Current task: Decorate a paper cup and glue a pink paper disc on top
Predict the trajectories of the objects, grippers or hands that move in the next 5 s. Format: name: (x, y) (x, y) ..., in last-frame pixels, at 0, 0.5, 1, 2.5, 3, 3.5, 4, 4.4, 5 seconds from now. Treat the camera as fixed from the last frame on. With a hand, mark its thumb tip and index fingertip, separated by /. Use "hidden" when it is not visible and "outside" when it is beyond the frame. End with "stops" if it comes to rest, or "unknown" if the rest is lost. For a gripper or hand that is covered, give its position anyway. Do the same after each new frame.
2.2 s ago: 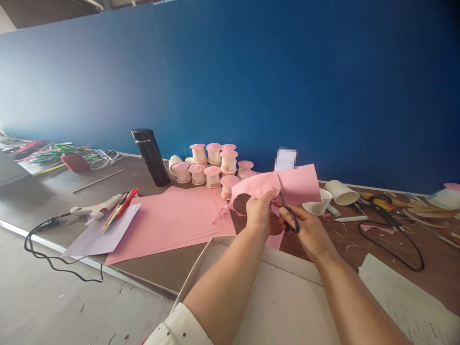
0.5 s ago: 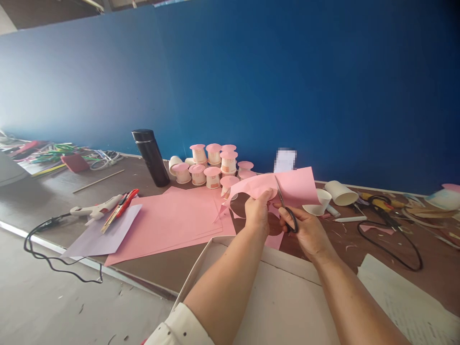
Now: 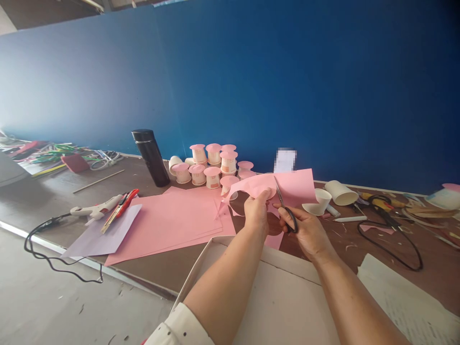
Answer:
right hand: (277, 210)/(272, 207) (277, 209)/(272, 206) (275, 211)/(269, 209) (279, 208)/(278, 220) (280, 208)/(274, 209) (279, 208)/(274, 209) (275, 210)/(270, 210) (278, 208)/(274, 214) (280, 207)/(275, 211)

